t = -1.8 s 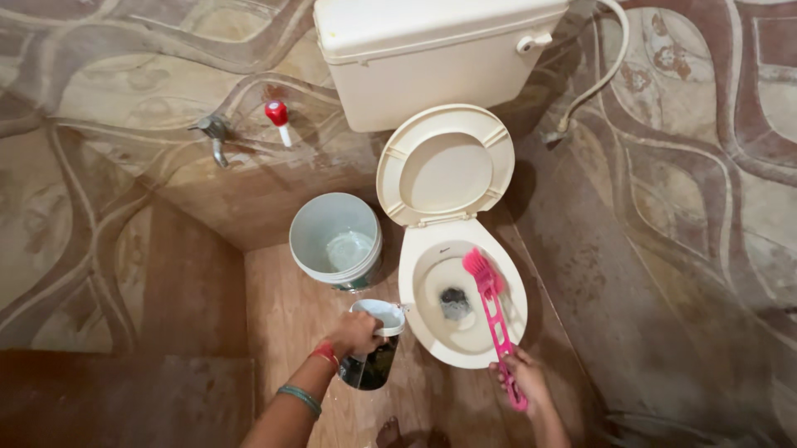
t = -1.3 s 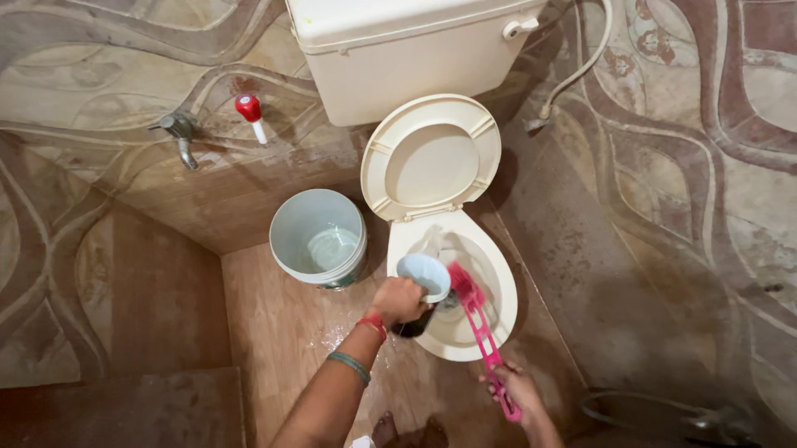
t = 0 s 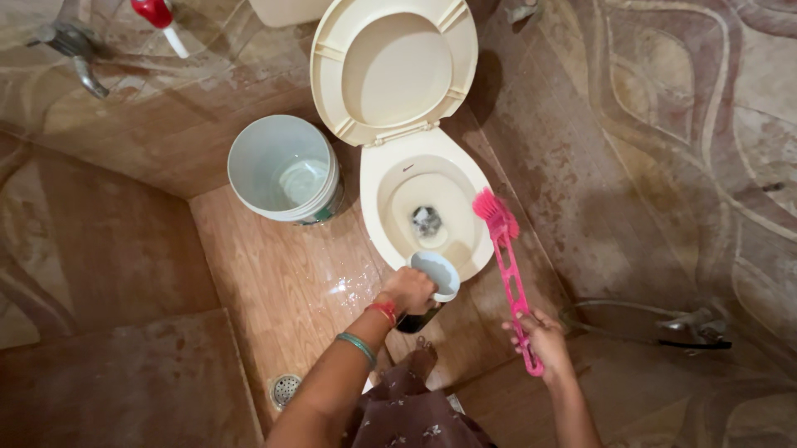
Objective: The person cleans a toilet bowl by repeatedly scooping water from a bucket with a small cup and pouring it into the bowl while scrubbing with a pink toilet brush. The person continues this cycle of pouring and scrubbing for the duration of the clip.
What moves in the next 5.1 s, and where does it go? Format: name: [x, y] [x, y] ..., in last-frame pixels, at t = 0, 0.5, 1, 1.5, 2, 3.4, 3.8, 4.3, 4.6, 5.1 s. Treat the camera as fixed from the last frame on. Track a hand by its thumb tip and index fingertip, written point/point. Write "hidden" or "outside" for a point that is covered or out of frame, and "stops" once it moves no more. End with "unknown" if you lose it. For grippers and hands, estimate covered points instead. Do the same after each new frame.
pink toilet brush: [509, 276] [493, 269] [458, 256] [452, 257] [468, 243] [436, 176] [439, 177] [442, 178] [421, 192] [414, 207]
small dark cup with white interior: [430, 286] [391, 306] [357, 270] [420, 228] [362, 247] [340, 225] [342, 226] [341, 237] [338, 244] [345, 240]
left hand: [435, 304]/[426, 297] [405, 305]/[397, 301] [373, 274]/[361, 268] [433, 238]/[420, 230] [376, 254]/[366, 250] [356, 238]/[352, 234] [359, 242]/[354, 239] [358, 250]/[353, 246] [358, 256]/[353, 253] [369, 250]/[366, 246]
right hand: [519, 313]/[515, 309] [505, 301]/[499, 297] [473, 288]/[469, 285] [461, 278]/[456, 273] [473, 272]/[471, 269] [450, 207]/[449, 200] [448, 209]/[445, 202] [455, 214]/[449, 203] [442, 219]/[436, 211] [436, 223]/[432, 228]

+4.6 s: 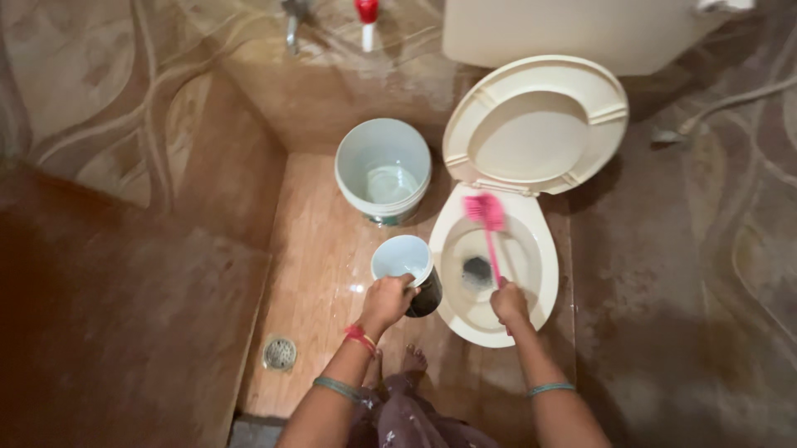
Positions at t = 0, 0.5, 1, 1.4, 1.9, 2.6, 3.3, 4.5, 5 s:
pink toilet brush: [493, 260] [479, 269] [481, 267] [516, 322] [484, 276] [489, 284] [499, 277] [516, 326] [500, 275]
small dark cup with white interior: [405, 270] [412, 269] [415, 266] [400, 262] [411, 264] [415, 264] [425, 263] [430, 268] [424, 264]
left hand: [418, 290]/[413, 284] [429, 290]/[427, 284] [430, 288]/[429, 282] [414, 284]/[410, 280] [423, 287]/[419, 283] [427, 288]/[425, 281] [436, 288]/[434, 282] [439, 291]/[438, 284] [431, 288]/[430, 281]
right hand: [502, 294]/[497, 284] [493, 294]/[486, 296] [493, 285]/[487, 284] [546, 340]/[527, 331] [487, 298]/[484, 290] [489, 303]/[487, 300] [495, 268]/[487, 262] [513, 335]/[511, 338] [490, 290]/[488, 290]

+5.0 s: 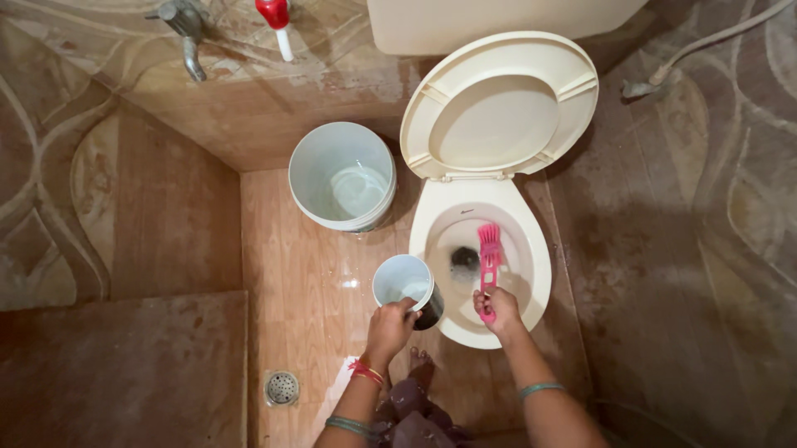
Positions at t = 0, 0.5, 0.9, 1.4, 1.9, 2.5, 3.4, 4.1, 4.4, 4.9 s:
pink toilet brush: [489, 273] [498, 325] [482, 283] [476, 312] [474, 326] [471, 304] [482, 328] [473, 314] [468, 294] [511, 301]
small dark cup with white interior: [406, 287] [406, 286] [410, 286] [417, 300] [425, 296] [424, 292] stops
left hand: [418, 313]/[416, 305] [419, 310]/[417, 302] [421, 308]/[415, 304] [429, 325]/[431, 318] [449, 316]/[443, 302] [438, 314]/[435, 318] stops
right hand: [482, 290]/[480, 291] [514, 359]/[512, 357] [479, 307]/[476, 304] [492, 342]/[485, 325] [502, 371]/[493, 357] [477, 331]/[474, 328] [489, 373]/[490, 371] [476, 329]/[473, 331] [466, 312]/[463, 308] [518, 343]/[524, 332]

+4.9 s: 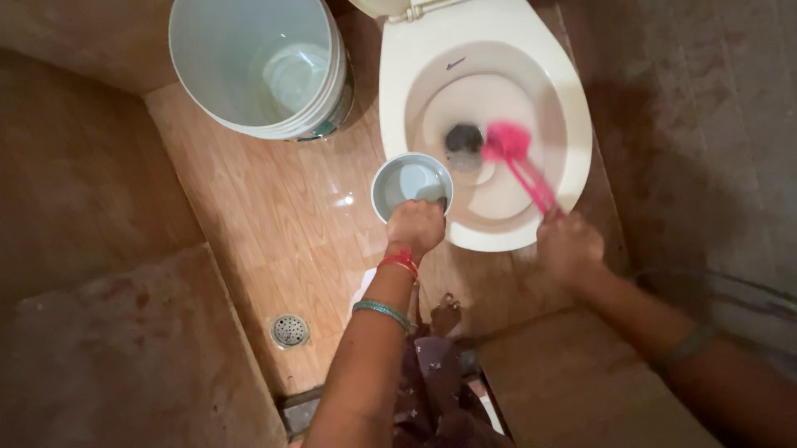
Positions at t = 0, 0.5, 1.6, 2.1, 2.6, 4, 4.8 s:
pink toilet brush: [536, 184] [540, 172] [495, 220] [516, 184] [512, 143] [474, 188] [488, 173]
small dark cup with white interior: [412, 190] [413, 190] [410, 188] [407, 189] [411, 193] [376, 228] [375, 237]
left hand: [437, 219]/[436, 221] [436, 215]/[438, 214] [435, 218]/[432, 220] [436, 220]/[431, 219] [436, 220]/[434, 222] [400, 265]/[399, 254] [401, 266]/[395, 260]
right hand: [551, 237]/[557, 221] [567, 209]/[559, 185] [523, 252]/[507, 235] [528, 246]/[530, 215] [517, 222]/[527, 202] [513, 264]/[511, 231] [537, 245]/[530, 206]

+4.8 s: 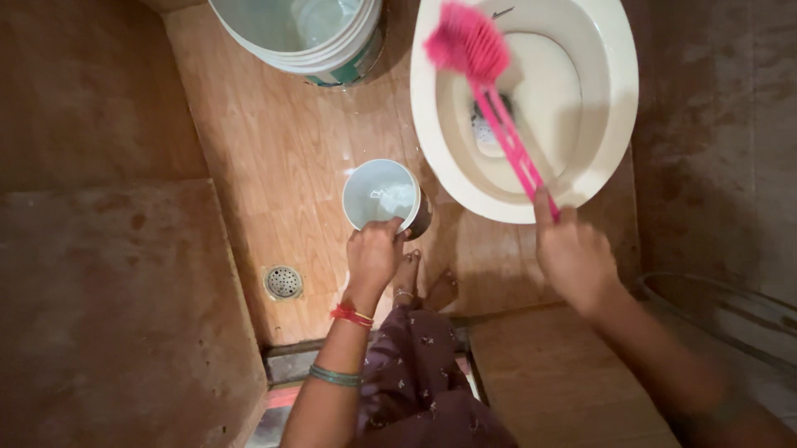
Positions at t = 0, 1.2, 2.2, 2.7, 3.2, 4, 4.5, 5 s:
pink toilet brush: [513, 146] [518, 239] [523, 229] [561, 224] [602, 227] [583, 193] [580, 169] [517, 219]
small dark cup with white interior: [384, 199] [380, 203] [393, 195] [397, 195] [420, 191] [465, 186] stops
left hand: [406, 233]/[400, 226] [402, 236]/[397, 226] [415, 230]/[413, 219] [417, 234]/[417, 221] [439, 236]/[440, 225] [474, 228]/[470, 222] [482, 228]/[467, 227] [488, 227]/[471, 225]
right hand: [553, 227]/[552, 186] [583, 339]/[564, 286] [545, 270]/[536, 256] [597, 263]/[573, 232] [671, 274]/[641, 255] [636, 247]/[610, 225] [600, 218]/[595, 197] [522, 242]/[516, 234]

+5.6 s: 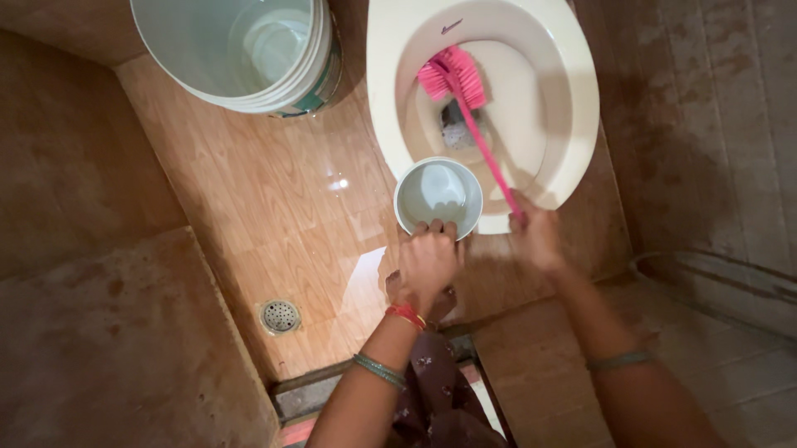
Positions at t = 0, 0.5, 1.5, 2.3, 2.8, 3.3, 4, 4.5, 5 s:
pink toilet brush: [483, 149] [521, 180] [586, 183] [612, 250] [643, 272] [696, 200] outside [703, 125] [656, 211]
small dark cup with white interior: [438, 200] [438, 202] [435, 204] [436, 236] [420, 279] [364, 236] outside outside outside
cream toilet seat ring: hidden hidden hidden outside outside outside outside outside [513, 83]
left hand: [462, 240]/[448, 236] [461, 239]/[447, 236] [459, 243]/[445, 237] [456, 270]/[455, 263] [449, 321]/[445, 307] [400, 266]/[391, 246] outside outside outside
right hand: [513, 217]/[513, 186] [517, 260]/[525, 233] [591, 282]/[604, 233] [652, 318]/[642, 277] [657, 318]/[654, 320] [714, 266]/[708, 201] [757, 133]/outside [654, 222]/[679, 181] [642, 286]/[651, 248]

